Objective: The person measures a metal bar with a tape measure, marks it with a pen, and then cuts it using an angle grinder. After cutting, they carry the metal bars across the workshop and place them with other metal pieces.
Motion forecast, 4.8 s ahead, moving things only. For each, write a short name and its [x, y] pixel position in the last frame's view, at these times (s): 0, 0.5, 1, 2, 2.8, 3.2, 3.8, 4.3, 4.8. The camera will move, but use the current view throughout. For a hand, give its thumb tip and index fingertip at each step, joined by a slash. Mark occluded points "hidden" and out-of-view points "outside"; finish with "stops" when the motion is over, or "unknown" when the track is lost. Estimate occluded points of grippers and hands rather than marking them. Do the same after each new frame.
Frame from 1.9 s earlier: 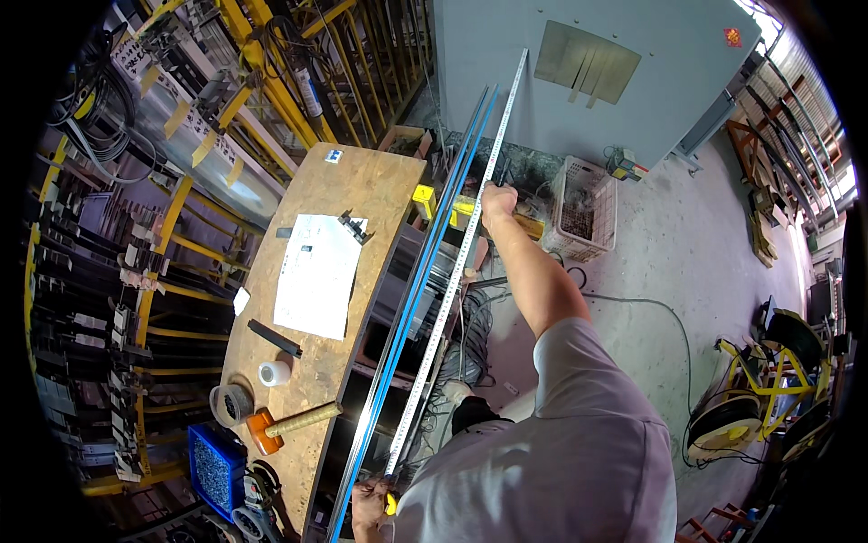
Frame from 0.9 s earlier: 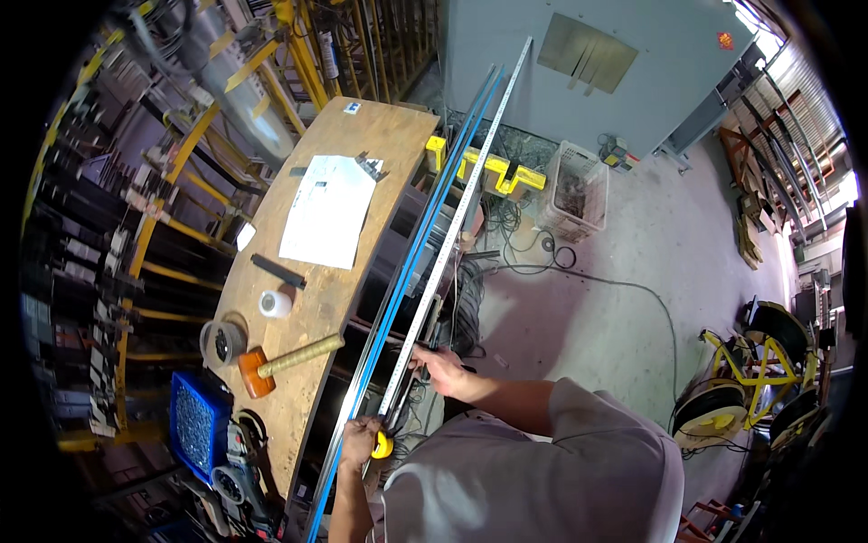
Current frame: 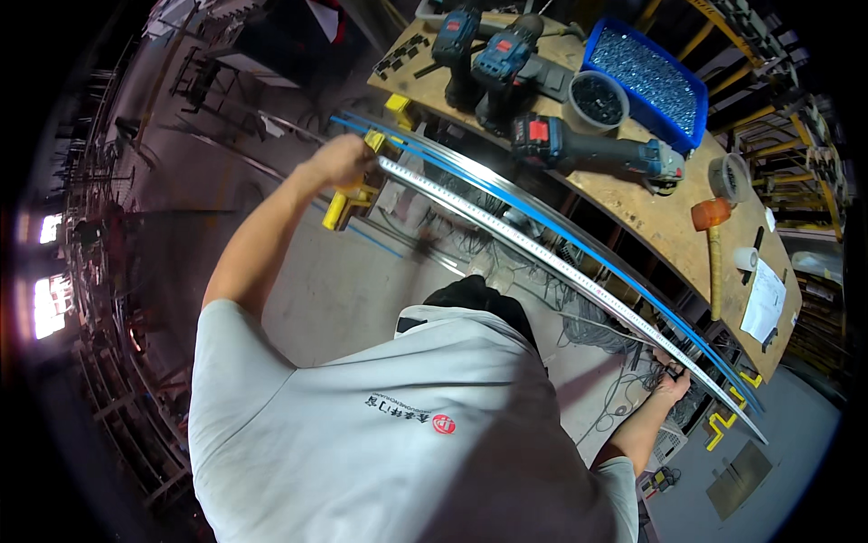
yellow tape measure: [353, 179] [337, 180] [340, 176] [341, 177] [324, 172] stops
black marker pen: [674, 372] [673, 372] [639, 368] [471, 238] [458, 249] [400, 135] [438, 96] [441, 97] [408, 141]
small black marker cap: hidden hidden hidden hidden hidden [395, 98] [437, 63] [434, 65] [419, 68]
left hand: [373, 169]/[366, 169] [363, 160]/[355, 162] [363, 162]/[355, 163] [364, 160]/[359, 161] [339, 150]/[333, 151] [341, 146]/[337, 149] [340, 155]/[337, 153] stops
right hand: [686, 364]/[683, 357] [687, 364]/[683, 365] [652, 348]/[649, 343] [467, 218]/[461, 214] [476, 229]/[476, 229] [406, 121]/[403, 129] [451, 65]/[439, 75] [445, 78]/[442, 90] [414, 128]/[418, 112]

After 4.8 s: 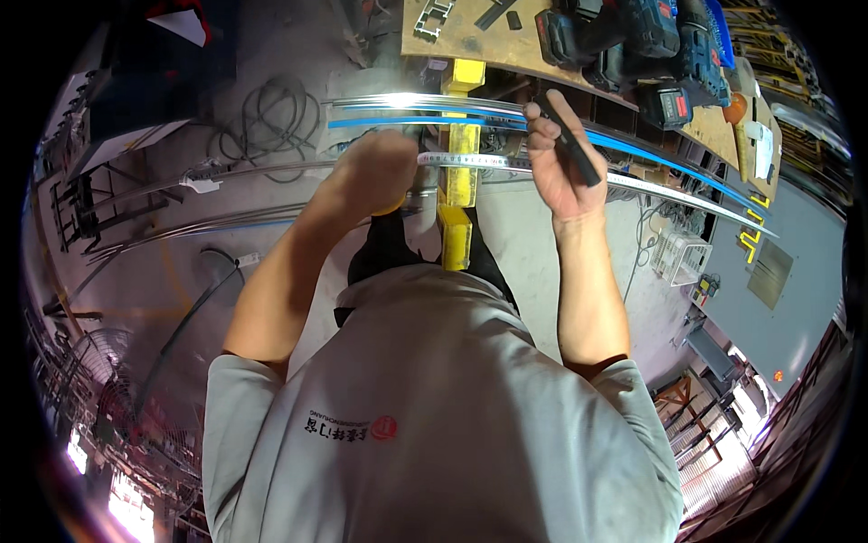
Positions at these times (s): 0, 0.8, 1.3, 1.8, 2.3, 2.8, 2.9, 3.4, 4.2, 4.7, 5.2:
yellow tape measure: [389, 206] [400, 205] [400, 210] [401, 208] [399, 208] [399, 208] [398, 206] [406, 254] [551, 318] [573, 325] [613, 298]
black marker pen: [568, 141] [487, 206] [480, 206] [481, 203] [479, 203] [480, 206] [486, 207] [568, 283] [671, 282] [665, 279] [682, 286]
left hand: [403, 174]/[396, 174] [411, 167]/[405, 165] [411, 164]/[406, 161] [412, 160]/[406, 157] [411, 160]/[407, 157] [413, 157]/[407, 155] [413, 156]/[407, 155] [458, 225]/[457, 228] [579, 301]/[572, 307] [598, 307]/[587, 310] [636, 282]/[626, 277]
right hand: [576, 126]/[551, 94] [456, 182]/[468, 174] [453, 182]/[463, 179] [452, 180]/[463, 176] [453, 179]/[462, 178] [454, 181]/[463, 182] [459, 185]/[468, 186] [564, 260]/[561, 250] [675, 259]/[670, 256] [679, 261]/[670, 255] [690, 267]/[687, 259]

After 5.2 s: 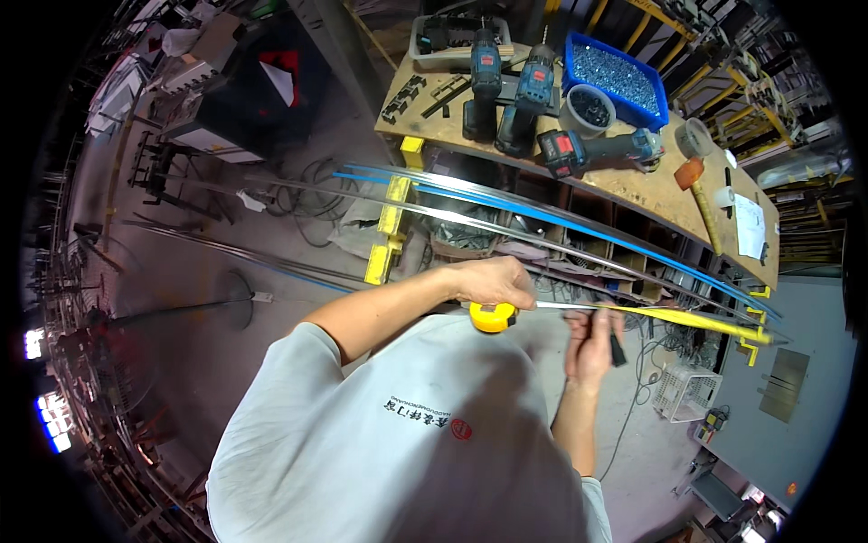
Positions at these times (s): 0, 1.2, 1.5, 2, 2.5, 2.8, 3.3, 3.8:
yellow tape measure: [492, 316] [424, 166] [483, 180] [571, 207] [635, 232] [674, 221] [720, 230] [725, 232]
black marker pen: [613, 342] [580, 275] [543, 222] [590, 229] [701, 203] [707, 197] stops
small black marker cap: [446, 111] [451, 133] [502, 161] [575, 190] hidden hidden hidden hidden
left hand: [525, 309]/[521, 310] [448, 144]/[453, 133] [486, 175]/[501, 156] [547, 202]/[567, 187] [652, 211]/[643, 218] [684, 198]/[678, 206] [615, 167]/[610, 141] [609, 156]/[606, 149]
right hand: [613, 312]/[610, 305] [569, 251]/[570, 241] [524, 210]/[537, 190] [577, 212]/[580, 207] [701, 224]/[707, 199] [706, 223]/[712, 205] [718, 228]/[725, 227] [717, 252]/[717, 251]

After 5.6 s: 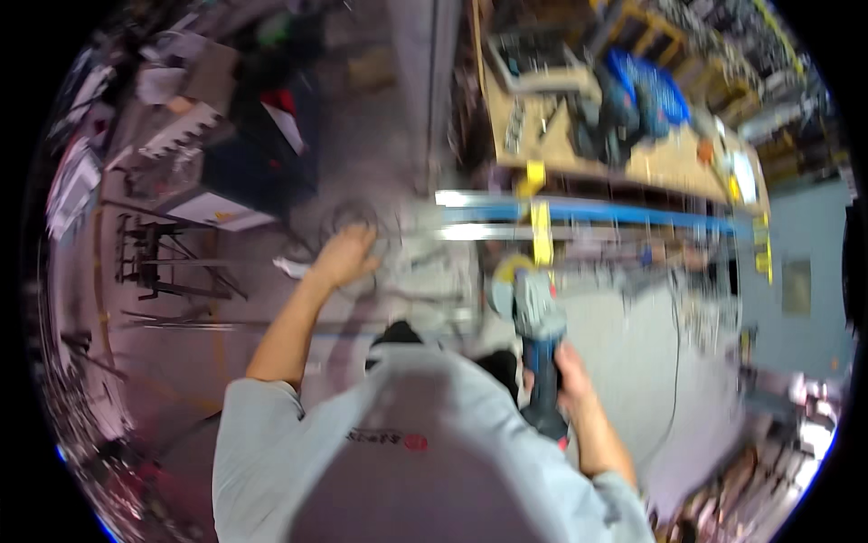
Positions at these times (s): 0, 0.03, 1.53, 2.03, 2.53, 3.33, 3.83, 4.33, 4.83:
blue cordless angle grinder: [541, 350] [531, 355] [466, 323] [467, 321] [468, 317] [465, 322] [473, 331] [527, 356] [508, 328]
long silver metal bar: [610, 233] [611, 238] [592, 236] [590, 233] [583, 233] [573, 229] [577, 228] [609, 228] [594, 221]
short metal piece with blue film: hidden hidden hidden hidden hidden hidden [380, 233] [458, 240] [420, 254]
left hand: [375, 263]/[371, 239] [377, 259]/[373, 238] [398, 251]/[390, 244] [403, 250]/[391, 245] [402, 254]/[392, 251] [396, 252]/[389, 252] [386, 239]/[380, 236] [467, 248]/[467, 237] [423, 250]/[430, 236]
right hand: [562, 345]/[535, 347] [553, 343]/[525, 347] [482, 288]/[442, 310] [483, 291]/[444, 309] [481, 287]/[443, 301] [481, 289]/[441, 308] [497, 301]/[451, 319] [557, 331]/[511, 340] [531, 299]/[495, 314]

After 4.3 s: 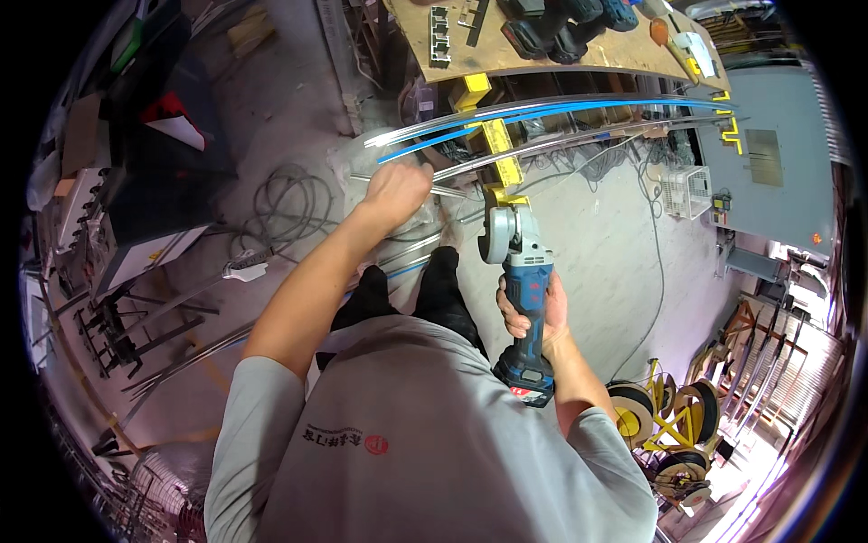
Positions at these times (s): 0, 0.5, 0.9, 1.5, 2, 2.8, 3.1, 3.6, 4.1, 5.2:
blue cordless angle grinder: [525, 296] [497, 265] [495, 256] [492, 251] [491, 249] [485, 251] [483, 251] [483, 252] [487, 256] [722, 298]
long silver metal bar: [590, 138] [570, 137] [560, 141] [552, 143] [550, 143] [548, 146] [546, 148] [542, 153] [544, 148] [692, 121]
short metal piece with blue film: [407, 185] [369, 217] [373, 215] [373, 218] [373, 218] [376, 219] [379, 220] [380, 222] [365, 229] [613, 248]
left hand: [421, 191]/[417, 179] [371, 211]/[374, 192] [367, 210]/[369, 184] [366, 209]/[371, 184] [365, 209]/[370, 183] [369, 210]/[372, 188] [372, 209]/[374, 192] [369, 214]/[375, 192] [356, 226]/[359, 208] [621, 250]/[616, 263]
right hand: [551, 262]/[504, 286] [512, 231]/[477, 261] [521, 225]/[476, 255] [516, 220]/[473, 251] [516, 220]/[472, 250] [505, 220]/[470, 239] [501, 223]/[471, 240] [503, 220]/[469, 238] [508, 228]/[473, 260] [724, 308]/[714, 290]

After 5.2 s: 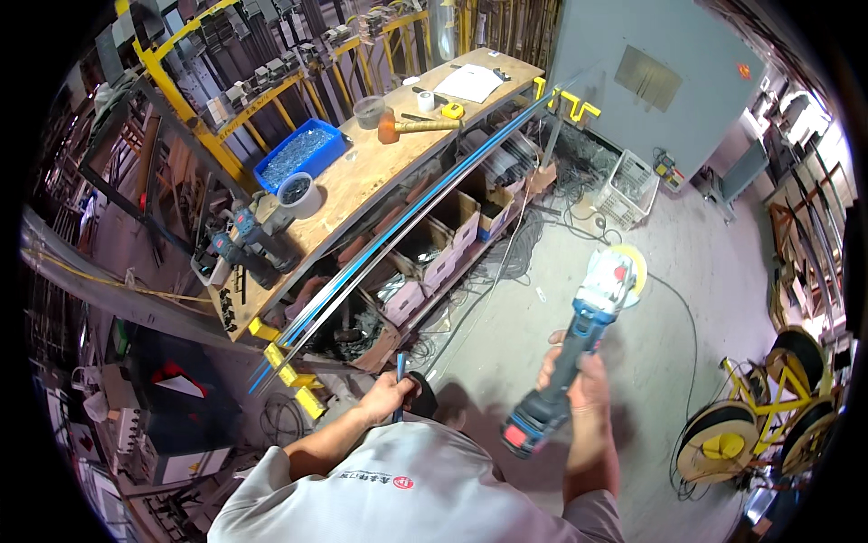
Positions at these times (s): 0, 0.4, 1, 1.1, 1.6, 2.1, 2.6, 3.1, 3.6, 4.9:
blue cordless angle grinder: [580, 339] [594, 245] [560, 75] [530, 62] [492, 64] [501, 62] stops
long silver metal bar: [400, 238] [400, 238] [400, 238] [400, 238] [400, 238] [400, 238] [400, 238] [475, 217] [455, 206] [465, 210]
short metal piece with blue film: [399, 386] [459, 269] [500, 152] [500, 150] [539, 120] [550, 88] [631, 162] hidden hidden hidden
left hand: [415, 380]/[416, 395] [470, 258]/[475, 268] [495, 142]/[505, 148] [492, 140]/[502, 145] [530, 114]/[537, 121] [552, 81]/[555, 85] [570, 150]/[573, 157] [477, 166]/[478, 166] [465, 163]/[476, 163] [465, 228]/[470, 225]
right hand: [585, 353]/[563, 339] [586, 254]/[583, 263] [559, 81]/[561, 75] [537, 69]/[540, 63] [499, 67]/[498, 63] [572, 93]/[573, 96] [633, 162]/[632, 167] [547, 111]/[539, 105] [529, 117]/[526, 116] [498, 60]/[491, 60]

